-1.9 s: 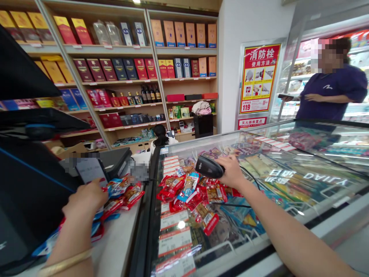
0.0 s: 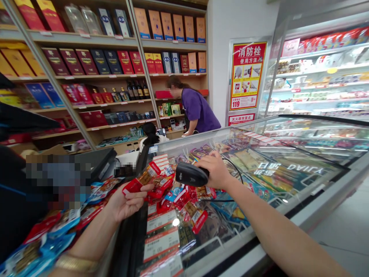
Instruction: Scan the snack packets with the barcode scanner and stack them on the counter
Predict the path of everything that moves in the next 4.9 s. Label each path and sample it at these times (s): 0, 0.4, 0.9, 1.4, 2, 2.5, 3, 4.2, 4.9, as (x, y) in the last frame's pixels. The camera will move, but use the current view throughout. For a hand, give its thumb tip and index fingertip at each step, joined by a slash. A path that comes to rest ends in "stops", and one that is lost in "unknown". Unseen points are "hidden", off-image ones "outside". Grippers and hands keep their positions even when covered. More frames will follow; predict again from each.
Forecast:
black barcode scanner: (192, 175) (191, 178) (199, 163) (199, 163) (198, 165) (197, 166) (197, 166) (186, 182) (192, 172)
red snack packet: (142, 179) (146, 181) (163, 182) (172, 176) (170, 180) (170, 180) (170, 180) hidden hidden
blue snack packet: hidden hidden (66, 223) (66, 223) (66, 223) (78, 232) (55, 221) (148, 169) (166, 179)
left hand: (143, 185)/(138, 185) (146, 187)/(140, 188) (166, 188)/(158, 172) (178, 177)/(173, 166) (63, 246)/(30, 230) (86, 234)/(87, 216) (58, 217)/(64, 209) (149, 183)/(147, 176) (170, 188)/(169, 174)
right hand: (196, 177)/(194, 170) (197, 179)/(193, 173) (202, 169)/(201, 162) (203, 169)/(201, 163) (200, 171)/(199, 165) (199, 173)/(197, 165) (200, 172)/(198, 166) (192, 185)/(187, 177) (195, 176)/(193, 170)

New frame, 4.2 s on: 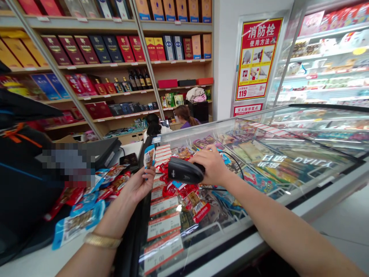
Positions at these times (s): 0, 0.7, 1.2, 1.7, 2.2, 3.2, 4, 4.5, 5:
black barcode scanner: (186, 171) (192, 162) (193, 160) (192, 161) (192, 161) (191, 165) (192, 163) (192, 163) (190, 169)
blue snack packet: (149, 158) (167, 167) (168, 170) (168, 170) (168, 170) hidden hidden hidden hidden
blue snack packet: (79, 223) (79, 223) (84, 220) (88, 231) (113, 206) (158, 163) (159, 205) stops
blue snack packet: hidden hidden hidden hidden hidden (86, 204) (103, 191) (100, 165) (119, 174)
left hand: (151, 171)/(149, 165) (172, 177)/(170, 163) (87, 224)/(73, 205) (90, 234)/(82, 235) unknown
right hand: (192, 174)/(188, 166) (196, 166)/(194, 159) (194, 167)/(195, 159) (197, 166)/(195, 160) (196, 167)/(194, 159) (196, 170)/(193, 162) (196, 169)/(194, 162) (196, 169)/(194, 162) (194, 175)/(191, 167)

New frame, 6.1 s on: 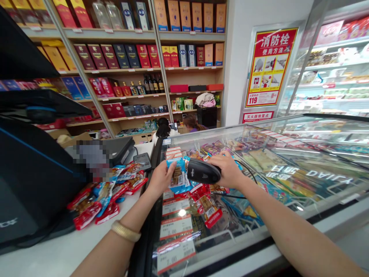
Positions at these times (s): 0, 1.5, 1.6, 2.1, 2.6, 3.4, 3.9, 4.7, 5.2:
black barcode scanner: (204, 172) (206, 166) (206, 166) (198, 180) (199, 175) (205, 166) (206, 164) (203, 166) (208, 159)
blue snack packet: (179, 175) (171, 241) stops
blue snack packet: (105, 191) (124, 166) (133, 167) (159, 182) (170, 191) (185, 204) stops
blue snack packet: hidden hidden hidden (106, 185) (106, 185) (115, 174) (118, 157) (163, 161) (182, 170)
left hand: (177, 162)/(177, 158) (108, 157)/(113, 153) (119, 157)/(124, 152) (161, 161)/(165, 164) unknown
right hand: (207, 177)/(204, 169) (211, 171)/(207, 165) (209, 172)/(207, 165) (203, 185)/(199, 176) (204, 182)/(200, 173) (209, 172)/(206, 165) (210, 170)/(207, 164) (207, 175)/(205, 167) (210, 167)/(209, 160)

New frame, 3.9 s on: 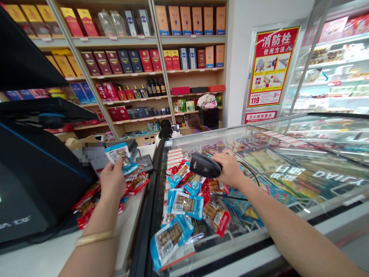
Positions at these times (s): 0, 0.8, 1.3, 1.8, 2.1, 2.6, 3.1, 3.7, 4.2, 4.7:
black barcode scanner: (206, 165) (202, 167) (207, 160) (208, 162) (206, 163) (206, 162) (206, 163) (202, 173) (201, 173) (210, 156)
blue snack packet: (121, 158) (163, 163) (182, 171) (179, 173) (179, 173) (179, 173) (179, 173) hidden hidden hidden
red snack packet: hidden hidden hidden (136, 170) (135, 169) (129, 162) (130, 154) (148, 170) (152, 170) (182, 182)
left hand: (120, 158)/(125, 157) (163, 168)/(165, 166) (177, 172)/(183, 164) (141, 166)/(129, 163) (142, 170)/(141, 166) (130, 164)/(129, 156) (131, 157)/(125, 153) (154, 163)/(153, 153) (160, 165)/(157, 155) (187, 176)/(189, 169)
right hand: (210, 171)/(206, 165) (207, 176)/(205, 168) (210, 168)/(209, 161) (211, 169)/(209, 162) (210, 169)/(208, 163) (209, 169)/(209, 164) (207, 170)/(208, 163) (203, 182)/(202, 174) (201, 183)/(199, 176) (210, 166)/(212, 163)

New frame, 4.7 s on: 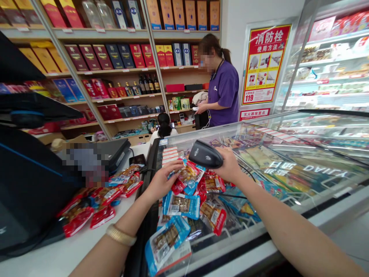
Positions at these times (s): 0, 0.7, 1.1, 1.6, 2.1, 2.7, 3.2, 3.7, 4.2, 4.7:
black barcode scanner: (206, 155) (205, 158) (205, 158) (204, 159) (200, 164) (201, 161) (205, 158) stops
red snack packet: (178, 182) (190, 194) stops
clear snack packet: hidden (131, 172) (130, 159) (145, 157) (157, 161) (161, 159) (179, 175) stops
blue snack packet: hidden hidden hidden hidden (117, 179) (117, 179) (117, 179) (126, 173) (119, 154) (155, 159)
left hand: (182, 175)/(184, 168) (135, 171)/(124, 174) (136, 167)/(127, 156) (138, 160)/(149, 153) (152, 160)/(160, 156) (158, 159)/(162, 153) (156, 164)/(155, 154) (130, 174)/(123, 175) (117, 157)/(119, 156) (158, 165)/(157, 157)
right hand: (207, 165)/(208, 161) (207, 166)/(207, 162) (205, 166)/(207, 161) (207, 167)/(206, 161) (204, 171)/(201, 164) (205, 169)/(203, 162) (207, 166)/(207, 159) stops

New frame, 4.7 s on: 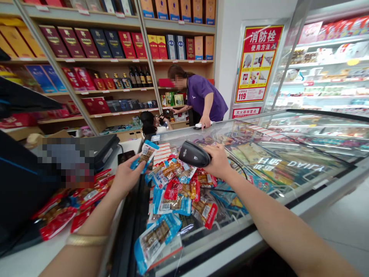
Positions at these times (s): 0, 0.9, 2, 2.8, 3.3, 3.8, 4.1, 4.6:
black barcode scanner: (195, 155) (191, 158) (196, 155) (198, 155) (190, 168) (187, 170) (197, 152) (199, 152)
blue snack packet: (145, 155) (157, 160) (159, 170) (159, 170) hidden hidden hidden hidden
red snack packet: (116, 185) (116, 185) (120, 178) (97, 165) (132, 173) (136, 174) (156, 165) (169, 167)
left hand: (149, 162)/(147, 154) (160, 164)/(160, 154) (119, 181)/(121, 174) (109, 152)/(105, 153) (143, 160)/(142, 162) (147, 159)/(144, 163) (154, 157)/(149, 156) (153, 161)/(152, 154)
right hand: (197, 163)/(197, 156) (195, 166)/(194, 159) (199, 163)/(198, 156) (198, 163)/(199, 157) (190, 178)/(188, 169) (188, 179)/(190, 174) (196, 163)/(199, 159) (198, 161)/(202, 159)

